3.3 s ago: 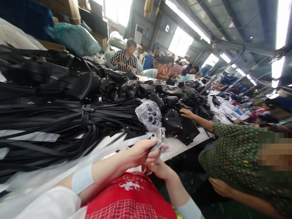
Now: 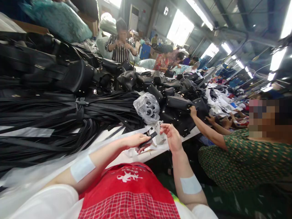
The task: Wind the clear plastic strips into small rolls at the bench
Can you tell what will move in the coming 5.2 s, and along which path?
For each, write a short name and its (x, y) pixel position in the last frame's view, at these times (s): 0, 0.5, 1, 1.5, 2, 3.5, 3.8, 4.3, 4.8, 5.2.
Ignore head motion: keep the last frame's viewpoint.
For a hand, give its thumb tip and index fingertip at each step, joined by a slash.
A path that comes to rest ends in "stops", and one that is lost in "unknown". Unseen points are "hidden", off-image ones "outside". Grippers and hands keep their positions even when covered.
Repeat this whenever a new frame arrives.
coiled black strap in clear plastic sleeve: (147, 140) (140, 148) (140, 152) (134, 156) (135, 152) (135, 155) (134, 158) (134, 161) (133, 165) (132, 165)
left hand: (153, 137)/(147, 147) (144, 132)/(142, 143) (144, 140)/(145, 144) (141, 143)/(138, 150) (141, 139)/(139, 145) (142, 143)/(140, 149) (140, 146)/(140, 151) (140, 146)/(140, 152) (138, 150)/(137, 157) (135, 152)/(134, 160)
right hand: (170, 124)/(160, 126) (144, 143)/(141, 145) (142, 148)/(143, 152) (153, 143)/(152, 143) (151, 141)/(152, 142) (159, 138)/(159, 137) (159, 134)/(158, 132) (145, 161)/(149, 165) (136, 158)/(140, 158) (137, 162)/(141, 164)

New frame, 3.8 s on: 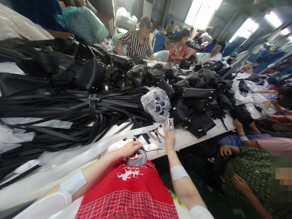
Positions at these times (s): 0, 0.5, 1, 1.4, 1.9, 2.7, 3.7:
coiled black strap in clear plastic sleeve: (136, 158) (134, 162) (134, 165) (134, 165) (134, 164) (138, 163) (153, 149)
small white paper strip: hidden (140, 157) (138, 157) (137, 157) (140, 156) (143, 152) (155, 146)
left hand: (143, 146)/(143, 151) (142, 147)/(143, 152) (140, 150)/(139, 157) (137, 151)/(136, 160) (138, 156)/(143, 157) (143, 155)/(142, 157) (158, 144)/(156, 145)
right hand: (167, 133)/(166, 131) (145, 164)/(150, 169) (137, 159)/(142, 159) (138, 163)/(143, 165) (138, 151)/(143, 153) (146, 152)/(144, 155) (175, 132)/(175, 132)

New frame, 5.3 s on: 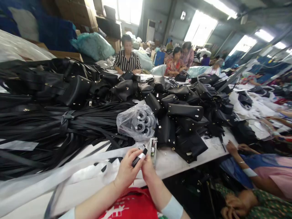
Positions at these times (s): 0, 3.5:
left hand: (140, 158)/(143, 152) outside
right hand: (136, 155)/(133, 156) (97, 192)/(94, 193)

